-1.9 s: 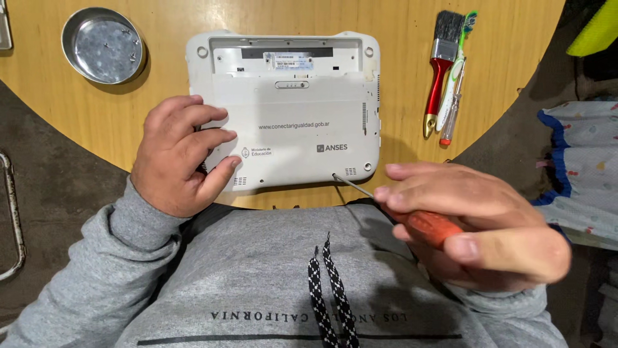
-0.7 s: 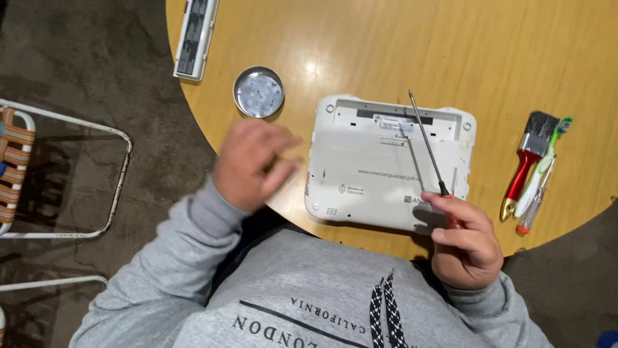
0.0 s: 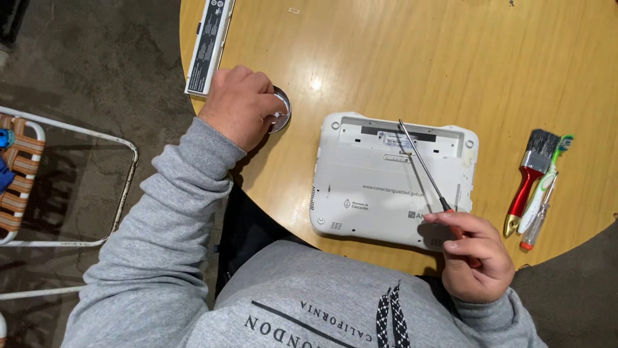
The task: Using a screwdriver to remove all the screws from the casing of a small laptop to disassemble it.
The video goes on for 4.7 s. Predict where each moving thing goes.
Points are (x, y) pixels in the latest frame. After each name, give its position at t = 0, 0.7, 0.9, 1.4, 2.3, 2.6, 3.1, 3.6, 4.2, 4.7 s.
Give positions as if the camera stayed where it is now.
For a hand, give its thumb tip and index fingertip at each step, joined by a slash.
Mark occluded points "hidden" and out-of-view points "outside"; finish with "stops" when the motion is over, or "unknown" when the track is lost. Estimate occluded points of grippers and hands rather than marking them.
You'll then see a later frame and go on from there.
orange-handled screwdriver: (439, 195) (439, 194) (438, 193) (438, 193) (438, 193) (439, 193) (439, 194) (419, 251) (417, 255) (416, 255)
left hand: (267, 111)/(281, 110) (262, 108)/(274, 103) (263, 117)/(272, 108) (262, 110)/(271, 109) (273, 104)/(277, 96) (270, 94)/(273, 94) (306, 150)/(296, 147) (325, 170)/(320, 150) (330, 173)/(323, 154) (331, 174)/(322, 155)
right hand: (450, 244)/(449, 247) (451, 243)/(451, 247) (451, 242)/(450, 246) (452, 243)/(451, 246) (452, 242)/(452, 246) (452, 241)/(452, 245) (453, 240)/(450, 244) (467, 327)/(457, 324) (464, 327)/(458, 327) (462, 327)/(454, 325)

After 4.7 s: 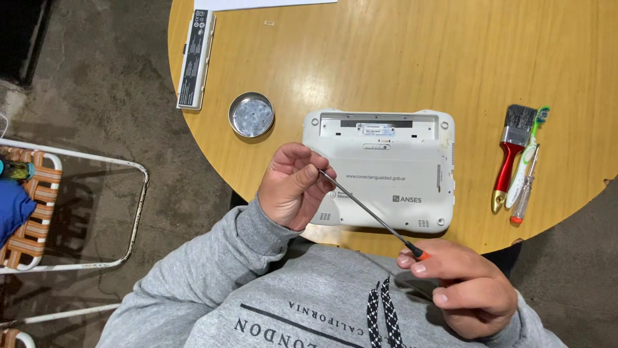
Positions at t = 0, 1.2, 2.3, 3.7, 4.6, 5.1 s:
orange-handled screwdriver: (400, 238) (400, 247) (473, 280) (482, 261) (394, 243) (389, 247)
tiny screw: (319, 169) (314, 179) (362, 228) (367, 216) (325, 209) (328, 211)
left hand: (316, 171)/(306, 154) (316, 182)/(315, 178) (321, 217)/(318, 198) (316, 207)/(312, 164) (316, 206)/(315, 174) (316, 207)/(315, 175)
right hand: (448, 302)/(441, 301) (447, 311)/(439, 307) (550, 337)/(516, 296) (574, 327)/outside (417, 276)/(451, 271) (399, 277)/(398, 250)

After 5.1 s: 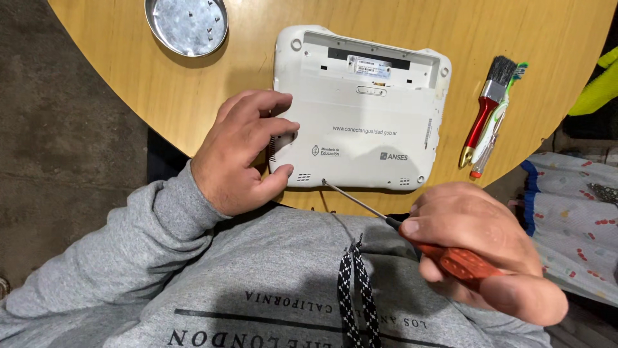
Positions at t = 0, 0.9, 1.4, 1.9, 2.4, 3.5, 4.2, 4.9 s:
orange-handled screwdriver: (410, 232) (392, 230) (399, 230) (393, 245) (397, 247) (411, 261) (415, 245) (391, 241)
left hand: (288, 166)/(293, 125) (409, 256)/(393, 215) (390, 236)/(375, 230) (373, 235)/(374, 229) (377, 242)/(398, 230) (391, 268)/(391, 227) (331, 202)/(334, 133) (297, 185)/(289, 142)
right hand: (426, 269)/(423, 236) (386, 257)/(420, 232) (392, 260)/(434, 252) (384, 278)/(423, 285) (399, 288)/(431, 283) (437, 299)/(419, 280) (395, 270)/(445, 271) (390, 270)/(425, 265)

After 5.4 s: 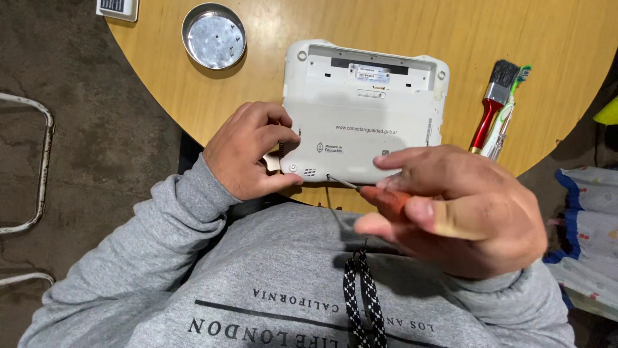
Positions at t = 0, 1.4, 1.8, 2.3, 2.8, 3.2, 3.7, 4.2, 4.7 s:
right hand: (366, 232)/(412, 203) (370, 236)/(405, 206) (395, 221)/(394, 210) (367, 232)/(405, 214) (392, 222)/(392, 203) (380, 214)/(405, 200) (378, 242)/(412, 221) (370, 238)/(402, 220) (372, 215)/(403, 207)

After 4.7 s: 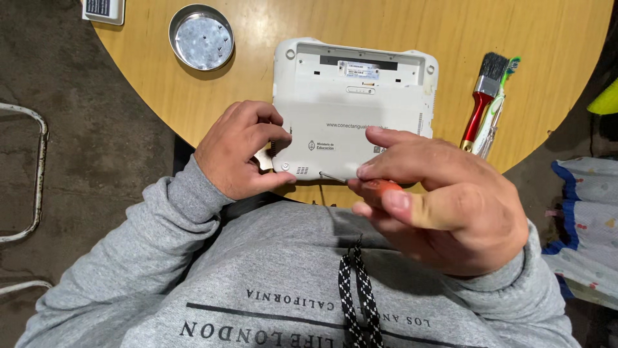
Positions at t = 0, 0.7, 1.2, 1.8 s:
right hand: (362, 209)/(390, 199) (365, 228)/(385, 213) (347, 215)/(360, 195) (366, 211)/(382, 200)

